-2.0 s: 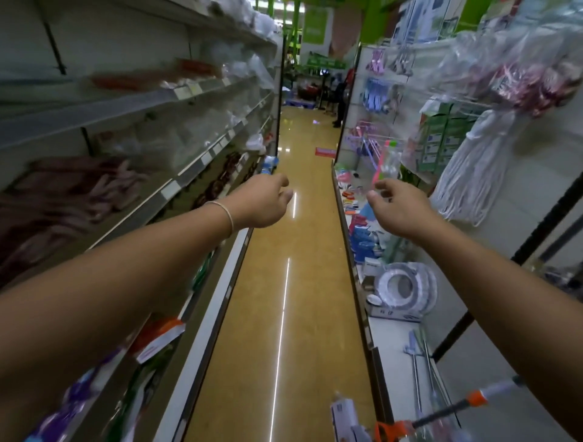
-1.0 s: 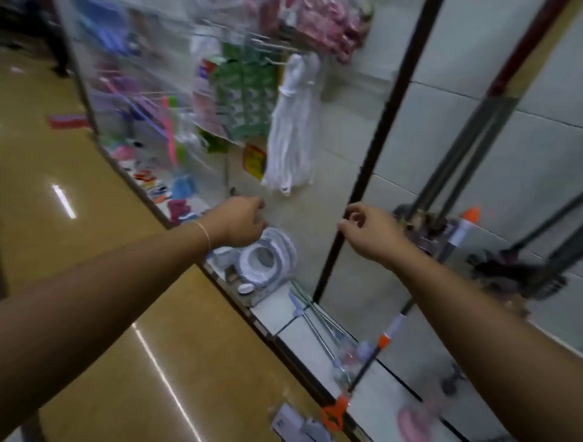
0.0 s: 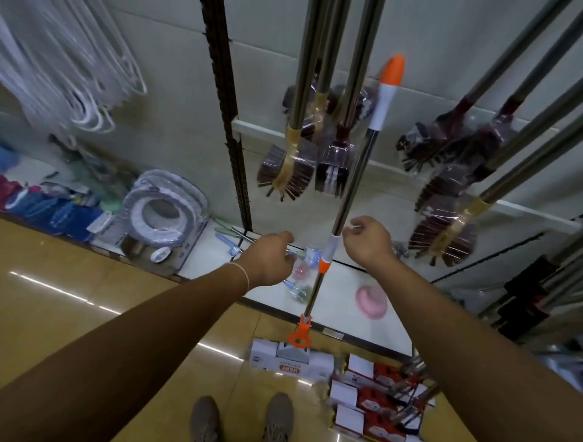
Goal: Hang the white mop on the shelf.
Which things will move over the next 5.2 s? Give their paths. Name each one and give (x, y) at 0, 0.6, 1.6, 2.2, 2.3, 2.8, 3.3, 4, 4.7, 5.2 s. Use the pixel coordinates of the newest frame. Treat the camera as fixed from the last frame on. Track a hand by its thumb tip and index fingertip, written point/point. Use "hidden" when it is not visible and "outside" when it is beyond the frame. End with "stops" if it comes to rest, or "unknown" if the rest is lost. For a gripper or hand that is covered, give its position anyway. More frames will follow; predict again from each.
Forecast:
white mop with orange tip: (324, 266) (324, 268) (314, 335) (303, 394) (315, 409) outside outside hidden outside hidden
left hand: (294, 253)/(290, 237) (286, 255)/(285, 242) (340, 321)/(339, 317) (370, 440)/(362, 432) outside unknown
right hand: (346, 228)/(351, 225) (344, 193)/(353, 185) (334, 292)/(339, 294) (386, 400)/(392, 381) outside/(477, 431) unknown

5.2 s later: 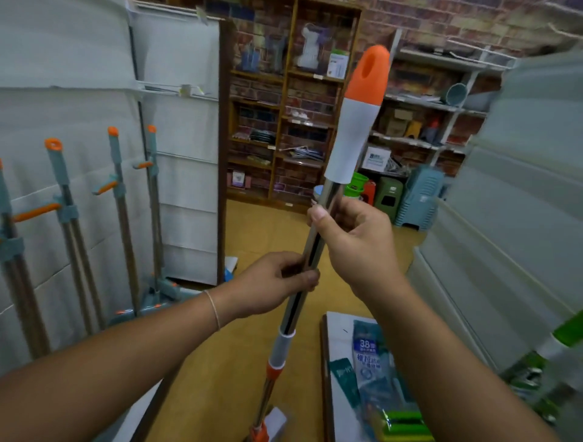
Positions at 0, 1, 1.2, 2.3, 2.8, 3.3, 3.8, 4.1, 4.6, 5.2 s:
white mop with orange tip: (274, 370) (320, 248) (331, 241) (406, 180) (424, 164) (432, 168) (441, 173) (449, 180) (462, 194) (474, 203)
left hand: (317, 273)/(319, 277) (361, 193)/(361, 191) (370, 188)/(371, 190) (463, 141)/(463, 140) (495, 118)/(496, 118) (503, 123)/(505, 123) (511, 130)/(510, 131) (524, 133)/(522, 135) (552, 138)/(550, 146) (568, 142)/(569, 151)
right hand: (316, 207)/(313, 210) (364, 141)/(366, 151) (375, 141)/(375, 148) (468, 94)/(470, 105) (504, 69)/(509, 82) (515, 75)/(519, 89) (525, 84)/(528, 100) (540, 89)/(545, 102) (569, 96)/(573, 109) outside

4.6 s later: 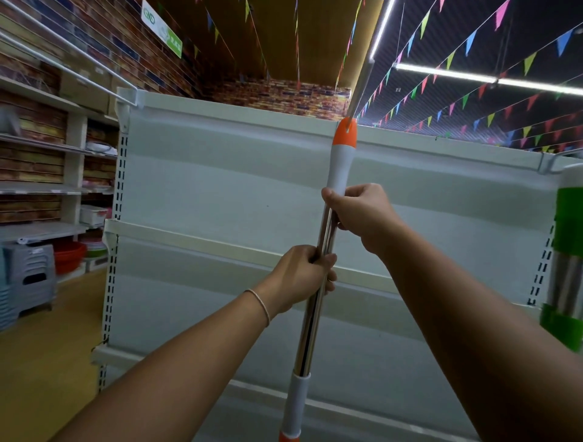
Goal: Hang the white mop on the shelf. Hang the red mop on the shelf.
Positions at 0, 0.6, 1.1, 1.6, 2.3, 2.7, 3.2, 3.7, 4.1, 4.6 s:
white mop with orange tip: (291, 430) (299, 413) (299, 420) (291, 433) hidden hidden hidden hidden hidden hidden
left hand: (333, 253)/(333, 264) (331, 248)/(329, 257) (331, 249)/(327, 261) (357, 289)/(353, 276) outside unknown
right hand: (323, 188)/(328, 206) (322, 190)/(329, 206) (323, 192)/(329, 210) (393, 267)/(396, 284) outside unknown

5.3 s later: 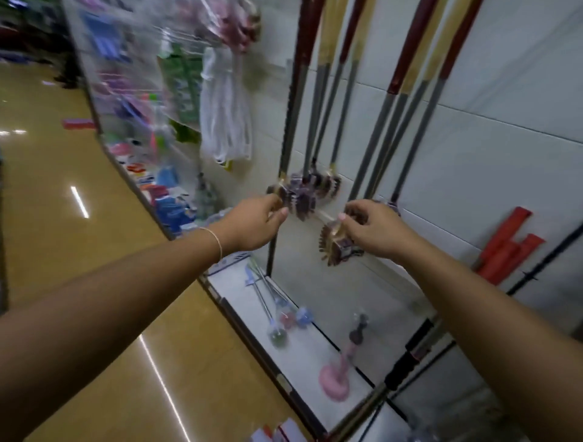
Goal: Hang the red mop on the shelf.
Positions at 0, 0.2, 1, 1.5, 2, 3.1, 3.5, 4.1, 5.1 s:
red mop with black grip: (401, 372) (401, 372) (401, 372) (401, 372) (398, 375) (363, 431) outside outside hidden
left hand: (287, 209)/(276, 214) (315, 219)/(313, 214) (387, 309)/(388, 298) (391, 345)/(390, 333) (391, 357)/(391, 344) (398, 421)/(391, 417) outside outside unknown
right hand: (335, 214)/(343, 207) (356, 232)/(364, 228) (434, 325)/(443, 325) (433, 331)/(439, 339) (430, 328)/(432, 336) (403, 367)/(405, 374) (401, 428)/(400, 427) outside unknown

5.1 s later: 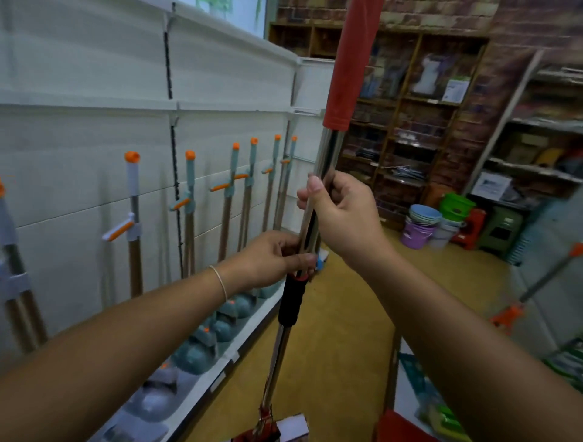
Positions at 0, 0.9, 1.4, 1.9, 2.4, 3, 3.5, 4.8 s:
red mop with black grip: (291, 301) (350, 228) (378, 207) (394, 198) (409, 189) (437, 191) (463, 187) (496, 181)
left hand: (315, 256)/(313, 261) (371, 204)/(370, 209) (395, 189)/(396, 192) (409, 182)/(408, 185) (426, 171)/(421, 174) (455, 166)/(456, 168) (483, 163)/(482, 163) (517, 146)/(520, 146)
right hand: (314, 179)/(307, 184) (376, 157)/(372, 161) (401, 149)/(397, 154) (412, 147)/(410, 150) (428, 137)/(431, 146) (460, 142)/(461, 149) (488, 133)/(490, 141) (527, 118)/(526, 124)

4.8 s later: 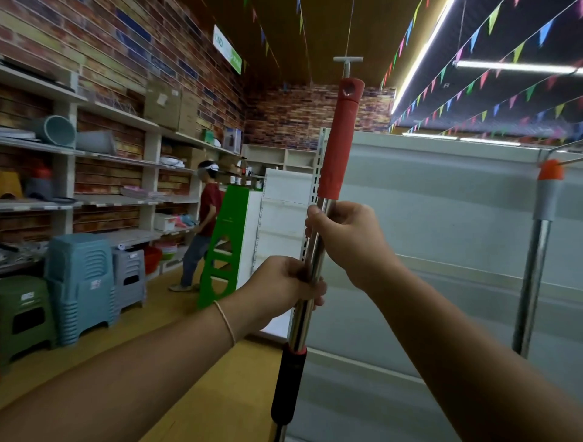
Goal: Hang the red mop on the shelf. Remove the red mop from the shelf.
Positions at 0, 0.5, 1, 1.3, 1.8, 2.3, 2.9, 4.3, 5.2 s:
red mop with black grip: (288, 386) (294, 376) (300, 362) (296, 351) (293, 340) (306, 327) (318, 312) (316, 331) hidden
left hand: (322, 286)/(320, 283) (328, 246)/(328, 246) (334, 241)/(333, 241) (334, 235)/(334, 237) (330, 239)/(330, 242) (333, 232)/(334, 239) (336, 228)/(336, 234) (342, 285)/(339, 289) outside
right hand: (312, 204)/(309, 220) (317, 178)/(314, 198) (318, 167)/(319, 174) (320, 167)/(321, 175) (319, 180)/(320, 188) (322, 184)/(326, 189) (326, 187)/(331, 191) (377, 252)/(376, 258) unknown

